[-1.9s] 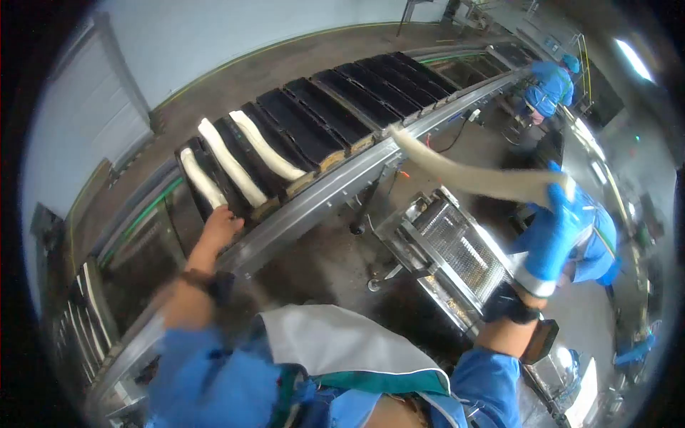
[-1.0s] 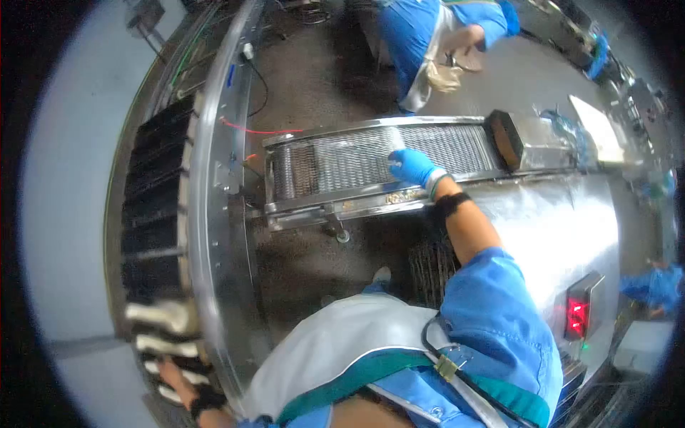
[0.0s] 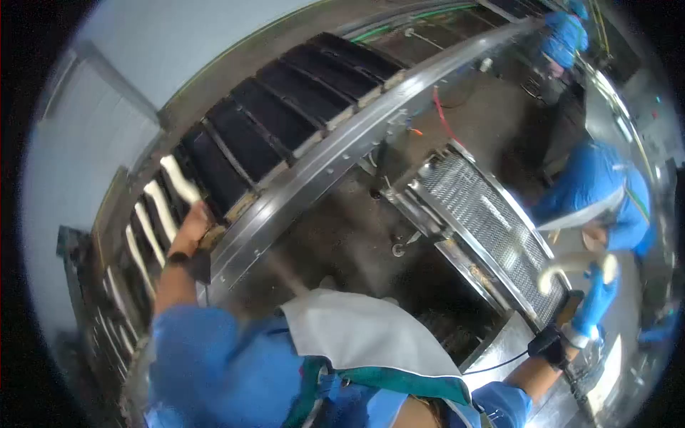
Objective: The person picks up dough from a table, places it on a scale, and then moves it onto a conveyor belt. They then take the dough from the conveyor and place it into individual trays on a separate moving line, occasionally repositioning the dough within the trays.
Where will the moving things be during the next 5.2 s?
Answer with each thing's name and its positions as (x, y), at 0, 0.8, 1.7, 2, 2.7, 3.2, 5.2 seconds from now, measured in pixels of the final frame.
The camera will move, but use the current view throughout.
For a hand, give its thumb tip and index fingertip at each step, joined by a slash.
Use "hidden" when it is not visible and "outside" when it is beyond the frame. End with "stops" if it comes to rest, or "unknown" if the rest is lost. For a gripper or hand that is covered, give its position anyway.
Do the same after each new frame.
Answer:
dough log: (182, 184) (137, 225) (144, 205) (144, 205) hidden hidden hidden
dough log: (573, 262) (168, 197) (169, 179) (171, 179) (171, 179) (171, 179) hidden
black five-slot baking tray: (294, 105) (294, 105) (294, 105) (294, 105) (277, 107) (306, 94) hidden
left hand: (209, 211)/(210, 204) (154, 215)/(150, 206) (187, 188)/(183, 182) (207, 209)/(194, 198) (217, 170)/(212, 167) (246, 158)/(241, 147) unknown
right hand: (598, 266)/(604, 258) (204, 215)/(193, 192) (429, 192)/(423, 184) (401, 176)/(394, 168) (489, 201)/(490, 205) (448, 132)/(450, 124) unknown

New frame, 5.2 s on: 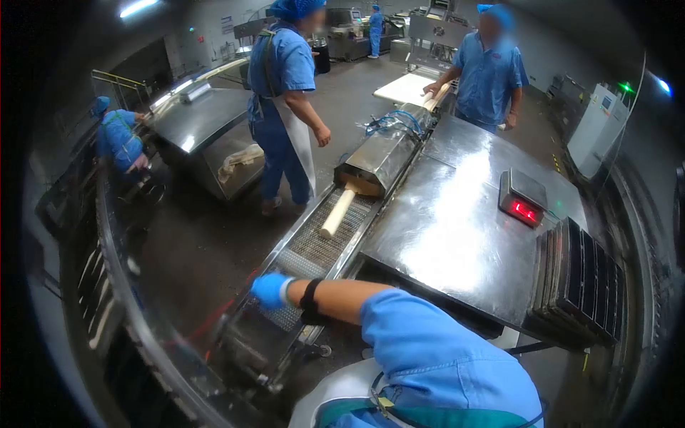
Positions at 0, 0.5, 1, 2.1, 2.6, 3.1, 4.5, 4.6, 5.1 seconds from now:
dough log: (338, 212) (327, 219) (318, 224) outside stops
dough log: hidden hidden hidden hidden hidden hidden (366, 209) (366, 209) (357, 224)
black five-slot baking tray: hidden hidden hidden (164, 424) hidden hidden outside outside outside

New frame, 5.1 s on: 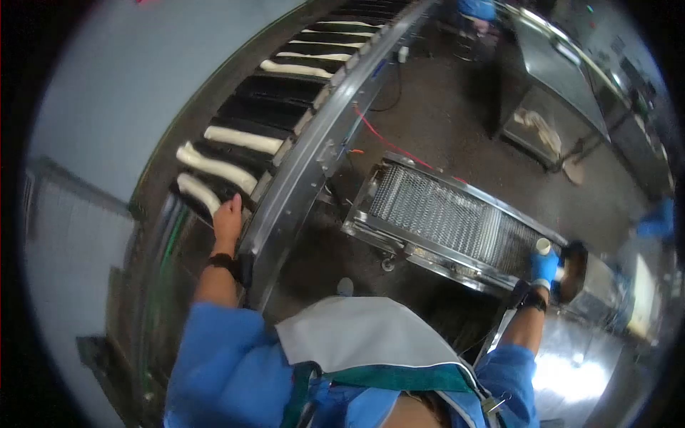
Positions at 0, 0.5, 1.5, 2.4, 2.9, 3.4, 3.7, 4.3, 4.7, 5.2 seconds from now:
dough log: (217, 168) (194, 198) (155, 397) (155, 397) (155, 397) (155, 397) (155, 397) (155, 397) (155, 397) hidden
dough log: (548, 260) (266, 123) (154, 362) (154, 362) (154, 362) (154, 362) (154, 362) (154, 362) (154, 362) hidden
dough log: hidden hidden (551, 290) (308, 380) (167, 334) (157, 327) (156, 339) (156, 339) (156, 339) hidden
black five-slot baking tray: (246, 139) (223, 166) (187, 257) (165, 356) (162, 378) (152, 381) stops
left hand: (236, 196)/(235, 211) (208, 189)/(196, 191) (201, 292)/(200, 289) (206, 358)/(193, 352) (206, 363)/(198, 355) (199, 336)/(201, 331) (200, 344)/(201, 333) (200, 348)/(193, 344) (216, 320)/(208, 314) (286, 187)/(276, 177)
right hand: (538, 250)/(542, 248) (365, 105)/(365, 72) (533, 256)/(536, 248) (389, 423)/(413, 396) (233, 410)/(222, 388) (504, 375)/(510, 368) (464, 351)/(470, 343) (413, 247)/(417, 231) (481, 208)/(486, 195) (520, 195)/(525, 186)

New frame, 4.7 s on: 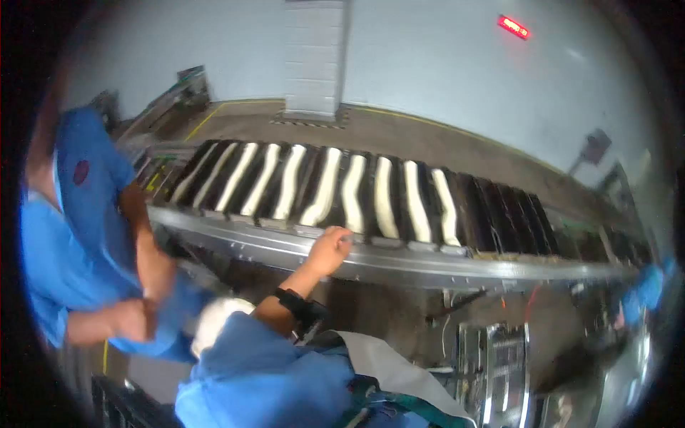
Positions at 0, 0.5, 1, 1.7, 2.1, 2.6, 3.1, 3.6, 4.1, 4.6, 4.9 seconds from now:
dough log: hidden outside outside (441, 199) stops
dough log: hidden hidden hidden hidden outside outside (572, 416) (490, 209) (466, 203) stops
black five-slot baking tray: (508, 219) (508, 219) (478, 215) (483, 214) (489, 215) (488, 217) (485, 214) (485, 213) (489, 213) (496, 214) (498, 215)
left hand: (349, 244)/(349, 234) (472, 262)/(474, 251) (427, 247)/(423, 238) (441, 243)/(436, 234) (440, 243)/(439, 234) (438, 243)/(434, 238) (439, 248)/(443, 246) (441, 244)/(445, 241) (441, 242)/(446, 241) (446, 242)/(452, 241) (448, 243)/(451, 244)
right hand: (500, 408)/(510, 406) outside (532, 426)/(538, 427) (542, 278)/(549, 259) (517, 401)/(522, 399) outside (565, 423)/(568, 421) (562, 271)/(569, 258) (525, 393)/(528, 390) outside outside

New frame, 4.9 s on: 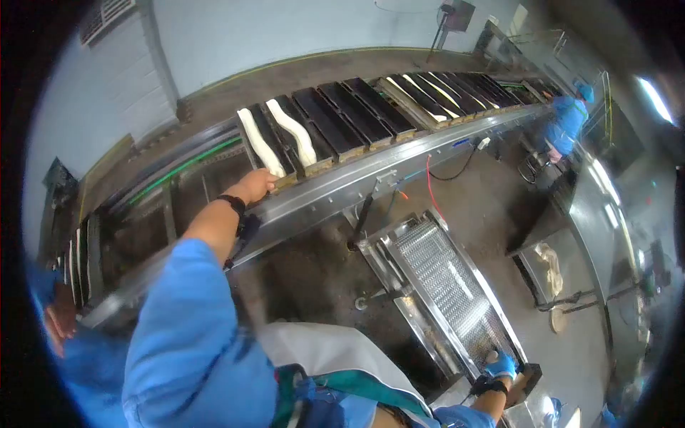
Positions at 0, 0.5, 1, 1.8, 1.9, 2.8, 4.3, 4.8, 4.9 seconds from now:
dough log: (493, 357) (514, 278) (313, 122) stops
dough log: hidden hidden hidden (508, 374) (508, 374) (527, 328) (282, 126) stops
black five-slot baking tray: (324, 126) (318, 125) (305, 128) (322, 125) (322, 126) (312, 126) (254, 151) (226, 156) (226, 156)
left hand: (273, 186)/(279, 185) (269, 190)/(273, 187) (253, 194)/(258, 188) (270, 190)/(278, 183) (277, 185)/(282, 178) (298, 175)/(300, 174) (234, 201)/(228, 208) (223, 174)/(214, 167) (221, 167)/(211, 160)
right hand: (489, 362)/(498, 355) (569, 259)/(573, 250) (396, 144)/(399, 133) (501, 331)/(505, 327) (501, 341)/(506, 337) (527, 328)/(532, 330) (502, 353)/(509, 350) (502, 356)/(511, 353) (507, 351)/(515, 350)

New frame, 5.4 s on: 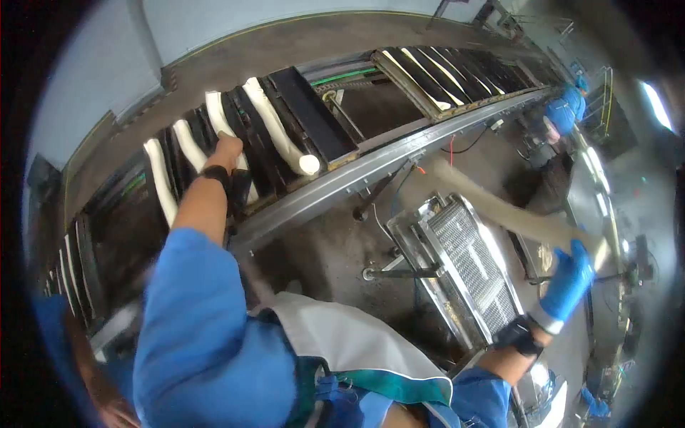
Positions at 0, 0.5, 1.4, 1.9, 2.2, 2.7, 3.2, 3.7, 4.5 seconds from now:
dough log: (276, 128) (276, 129) (263, 123) (263, 123) (263, 123) (263, 123) (267, 135) (265, 143) (271, 153)
dough log: (514, 217) (307, 116) (313, 116) (306, 112) (302, 118) stops
dough log: hidden hidden hidden hidden hidden hidden (489, 288) (502, 304) outside
left hand: (236, 143)/(224, 134) (264, 139)/(268, 122) (322, 136)/(326, 126) (326, 139)/(335, 139) (345, 160)/(345, 158) (240, 177)/(243, 172) (274, 136)/(264, 120) (266, 103)/(254, 84) (288, 115)/(281, 109)
right hand: (573, 245)/(580, 233) (390, 176)/(385, 151) (515, 292)/(515, 280) (518, 321)/(521, 308) (511, 312)/(514, 298) (503, 290)/(507, 285) (483, 293)/(495, 284) (478, 281)/(486, 279) outside

